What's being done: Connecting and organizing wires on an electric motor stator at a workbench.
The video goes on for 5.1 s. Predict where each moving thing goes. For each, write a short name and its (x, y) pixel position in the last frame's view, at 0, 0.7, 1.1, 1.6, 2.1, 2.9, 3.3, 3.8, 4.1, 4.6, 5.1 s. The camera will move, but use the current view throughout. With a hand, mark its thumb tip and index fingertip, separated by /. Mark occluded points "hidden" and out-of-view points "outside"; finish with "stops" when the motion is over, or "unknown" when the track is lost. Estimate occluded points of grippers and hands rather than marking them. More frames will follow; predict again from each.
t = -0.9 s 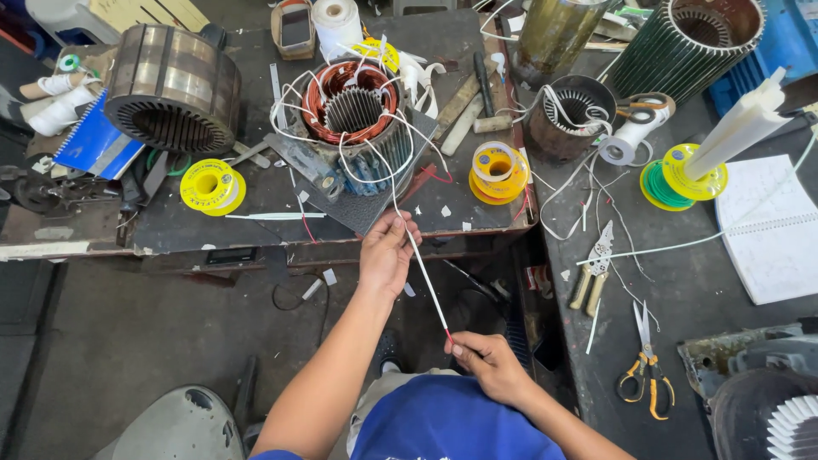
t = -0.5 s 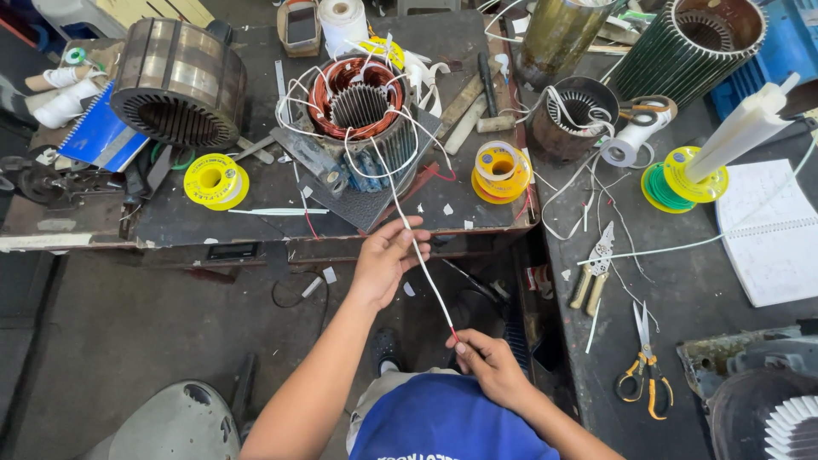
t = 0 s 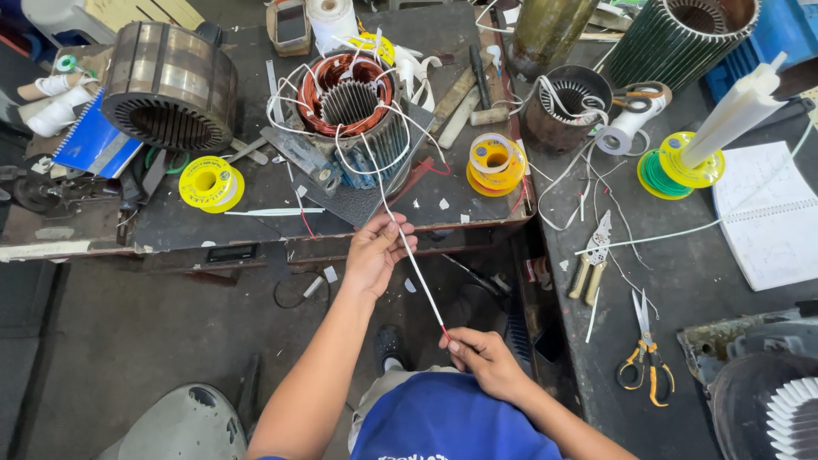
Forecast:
white-sleeved lead wire with red tip: (405, 241) (398, 235) (396, 242) (383, 294) (360, 286) (354, 284) (365, 272) (372, 214) stops
left hand: (396, 225)/(403, 220) (432, 345)/(436, 339) (421, 349)/(427, 354) (367, 374)/(367, 384) (293, 358)/(313, 377) (297, 344)/(319, 369) (302, 349)/(307, 371) (379, 403)/(376, 404) (399, 360)/(398, 356) (428, 249)/(430, 237) (431, 229)/(427, 216)
right hand: (450, 343)/(441, 349) (431, 357)/(444, 375) (444, 351)/(444, 360) (360, 294)/(371, 276) (357, 274)/(373, 254) (346, 279)/(351, 267) (349, 247)/(362, 249) (406, 228)/(367, 215) (466, 310)/(464, 292) (469, 325)/(470, 320) (482, 286)/(484, 275)

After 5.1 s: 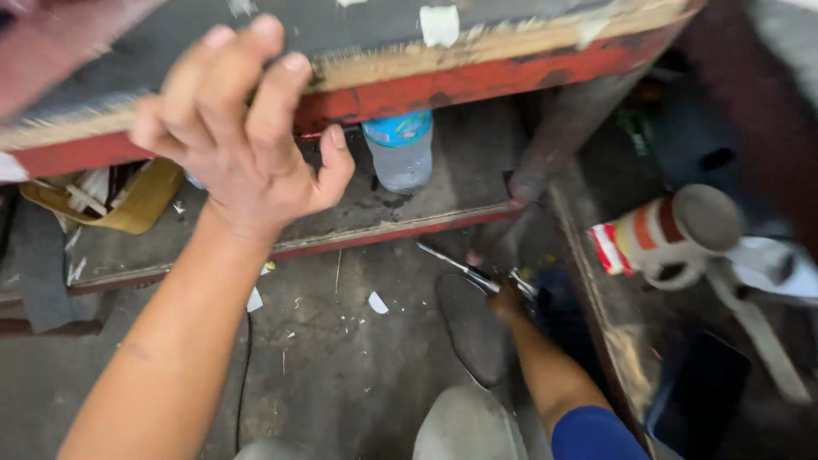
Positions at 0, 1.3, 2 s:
soldering iron with black cord: (473, 273) (444, 343) hidden
left hand: (329, 126)/(297, 64) (336, 156)/(313, 79) unknown
right hand: (491, 295)/(493, 277) (454, 395)/(452, 382) unknown

